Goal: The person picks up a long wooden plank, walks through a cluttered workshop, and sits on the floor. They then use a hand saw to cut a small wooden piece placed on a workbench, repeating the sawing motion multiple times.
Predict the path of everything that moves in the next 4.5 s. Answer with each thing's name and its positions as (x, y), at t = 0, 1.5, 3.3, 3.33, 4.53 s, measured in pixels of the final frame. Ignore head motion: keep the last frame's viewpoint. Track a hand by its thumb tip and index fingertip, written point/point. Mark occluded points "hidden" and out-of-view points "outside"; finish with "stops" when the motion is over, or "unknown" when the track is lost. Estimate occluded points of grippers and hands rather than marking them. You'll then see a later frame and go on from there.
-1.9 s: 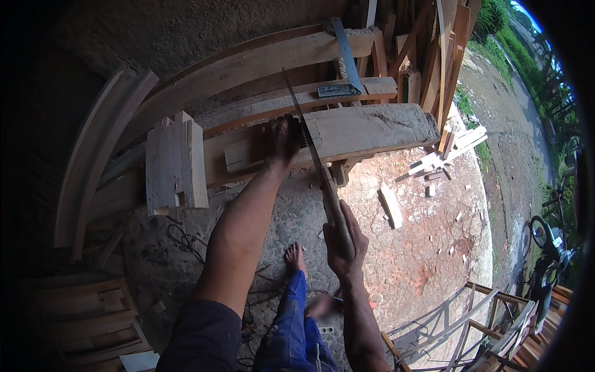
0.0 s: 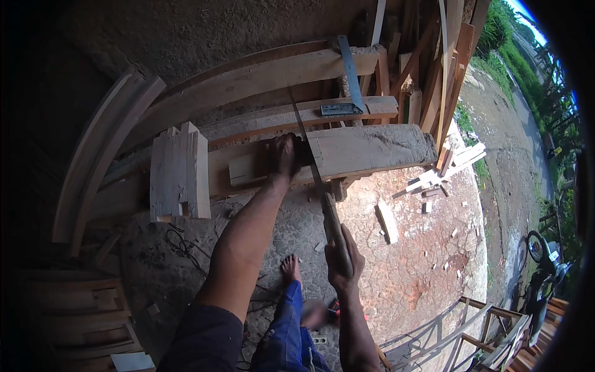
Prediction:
hand saw with wooden handle: (321, 188) (343, 226) (324, 251) (327, 255) (399, 212)
short wooden workpiece: (268, 163) (263, 161) (252, 166) (256, 164) (331, 185)
left hand: (293, 145)/(294, 142) (277, 165)/(275, 144) (279, 169)/(276, 148) (280, 168)/(277, 148) (349, 180)/(342, 155)
right hand: (326, 253)/(343, 232) (335, 305)/(364, 278) (329, 320)/(349, 296) (334, 338)/(354, 316) (374, 319)/(410, 304)

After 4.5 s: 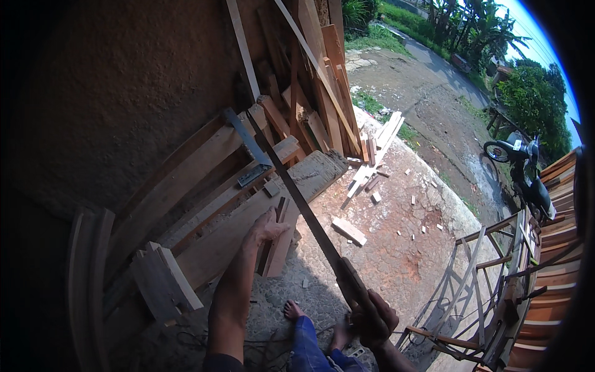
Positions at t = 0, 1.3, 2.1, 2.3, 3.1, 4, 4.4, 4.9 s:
hand saw with wooden handle: (322, 237) (288, 261) (285, 263) (285, 264) (297, 273) (283, 262) (267, 243) (269, 243)
short wooden workpiece: (277, 237) (225, 241) stops
left hand: (287, 227)/(274, 210) (238, 214)/(234, 217) stops
right hand: (350, 316)/(369, 292) (321, 311)/(326, 288) (319, 310)/(325, 288) (319, 311)/(324, 290) (330, 319)/(335, 298) (316, 309)/(321, 288) (292, 283)/(297, 261) (297, 287)/(300, 265)

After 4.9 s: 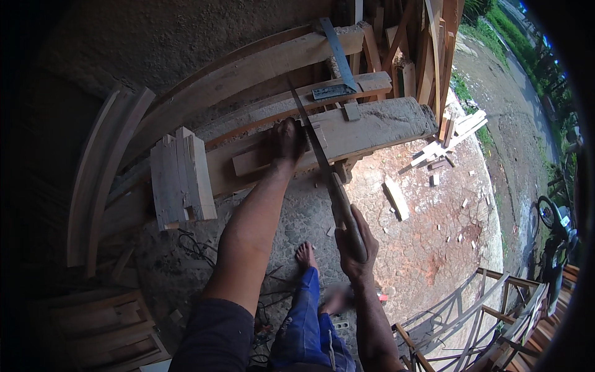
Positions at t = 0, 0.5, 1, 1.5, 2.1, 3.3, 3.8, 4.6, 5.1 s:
hand saw with wooden handle: (328, 173) (328, 179) (328, 187) (330, 191) (343, 228) (324, 166) (330, 186) (347, 223) (346, 225)
right hand: (338, 239)/(354, 214) (338, 247)/(356, 223) (338, 253)/(356, 230) (342, 257)/(357, 236) (351, 297)/(364, 280) (333, 225)/(346, 203) (340, 249)/(356, 227) (355, 293)/(369, 275) (353, 298)/(370, 281)

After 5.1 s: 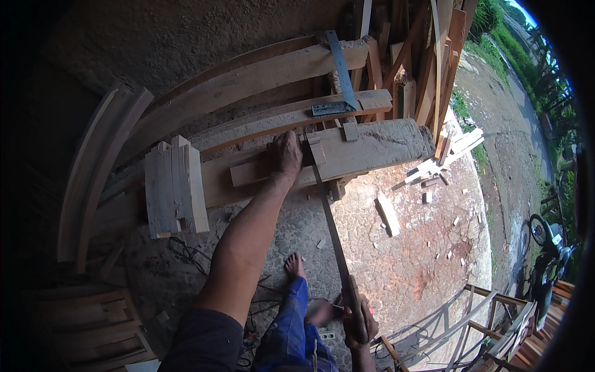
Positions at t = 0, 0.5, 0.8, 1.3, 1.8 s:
hand saw with wooden handle: (338, 245) (335, 233) (355, 211) (330, 218) (328, 200)
small wooden offcut block: (351, 131) (351, 131) (363, 129) (391, 129) (391, 129)
small wooden offcut block: hidden (318, 151) (355, 139) (378, 139) (378, 139)
left hand: (294, 145)/(290, 139) (290, 136)/(288, 137) (295, 132)/(290, 136) (298, 140)/(288, 138) (296, 145)/(287, 135)
right hand: (340, 315)/(357, 300) (337, 298)/(354, 282) (347, 277)/(368, 263) (336, 279)/(352, 260) (333, 265)/(350, 241)

